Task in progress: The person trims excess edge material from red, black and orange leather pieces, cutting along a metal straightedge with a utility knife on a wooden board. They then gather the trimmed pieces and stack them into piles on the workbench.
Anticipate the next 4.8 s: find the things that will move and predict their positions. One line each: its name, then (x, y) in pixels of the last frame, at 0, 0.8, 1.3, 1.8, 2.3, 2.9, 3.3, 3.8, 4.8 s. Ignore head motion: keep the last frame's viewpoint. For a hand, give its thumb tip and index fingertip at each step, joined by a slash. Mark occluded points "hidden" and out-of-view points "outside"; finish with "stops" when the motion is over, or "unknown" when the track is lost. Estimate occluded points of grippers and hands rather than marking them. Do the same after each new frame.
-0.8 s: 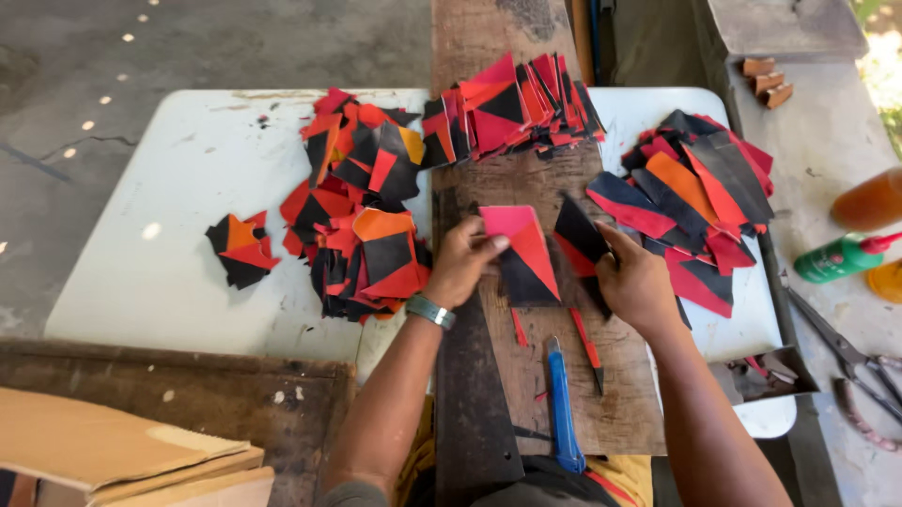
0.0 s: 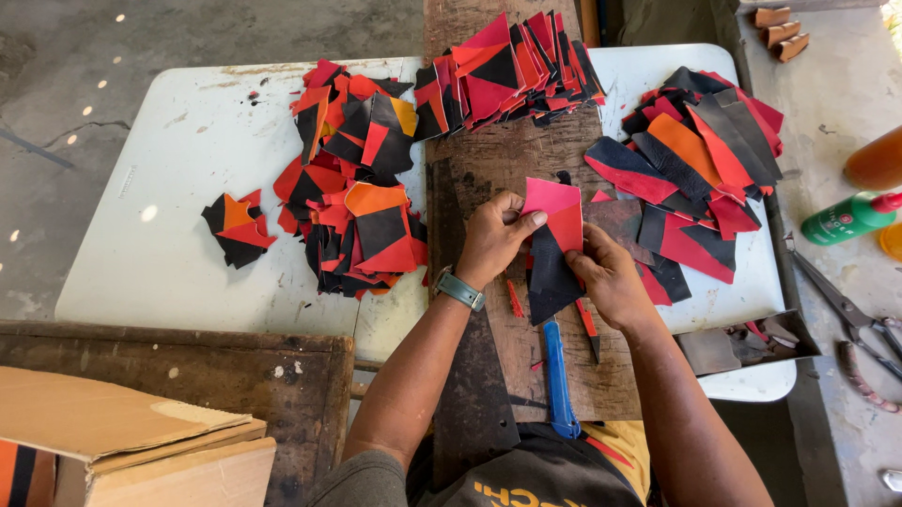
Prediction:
pink, red and black leather piece: (554, 237) (520, 247) (528, 243) (515, 245) stops
black leather piece with red triangle: (564, 270) (633, 247) (630, 252) (618, 255) (569, 255) (564, 249) (564, 249) (564, 249) (570, 254)
left hand: (544, 214)/(533, 213) (519, 232)/(505, 225) (522, 237)/(504, 234) (511, 243)/(486, 224) (513, 245)/(487, 225) (511, 243)/(485, 224) (510, 246)/(487, 227) (510, 244)/(494, 238) (505, 245)/(485, 248)
right hand: (568, 252)/(561, 225) (643, 252)/(667, 215) (641, 256)/(660, 224) (628, 260)/(651, 223) (580, 266)/(598, 229) (639, 233)/(653, 210) (590, 317)/(611, 267) (593, 306)/(620, 266) (611, 291)/(612, 270)

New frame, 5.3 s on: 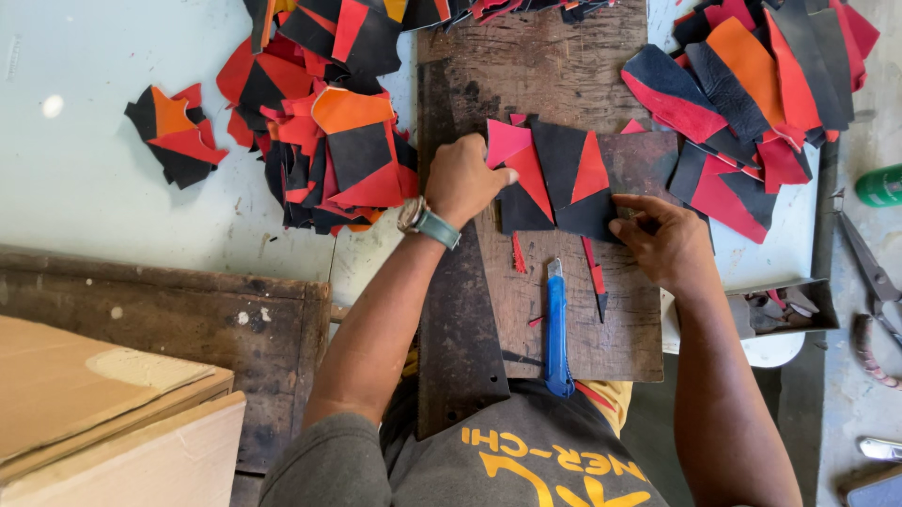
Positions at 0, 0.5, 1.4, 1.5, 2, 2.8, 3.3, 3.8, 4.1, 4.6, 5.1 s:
pink, red and black leather piece: (520, 175) (517, 172) (546, 128) (535, 134) (523, 128) outside outside stops
black leather piece with red triangle: (576, 180) (581, 177) (566, 132) (556, 125) (548, 130) hidden hidden hidden hidden hidden hidden
blue utility knife: (557, 330) (557, 330) (557, 330) (557, 330) (557, 330) (557, 330) (554, 288) (577, 314) (545, 351) (554, 373) (643, 341)
dark tapered metal straightedge: (458, 293) (458, 293) (458, 293) (458, 293) (458, 293) (458, 293) (458, 293) (458, 293) (458, 293) (458, 293) (546, 243)
orange, black and red leather piece: (359, 149) (359, 149) (359, 149) (359, 149) (359, 149) (359, 149) (359, 149) (359, 149) (359, 149) (359, 149) (341, 91)
left hand: (512, 167)/(478, 160) (385, 103)/(357, 106) (527, 114)/(518, 100) (519, 105)/(510, 102) (506, 85)/(485, 101) outside outside (527, 19)/outside outside (330, 87)/(303, 64) (308, 84)/(290, 65)
right hand: (616, 228)/(621, 201) (711, 204)/(716, 192) (609, 159)/(607, 132) (593, 171)/(587, 146) (549, 189)/(574, 137) (554, 249)/(565, 195) (539, 301)/(556, 239) (554, 320)/(557, 288) (523, 361)/(531, 326) (517, 358)/(517, 315) (627, 311)/(620, 295)

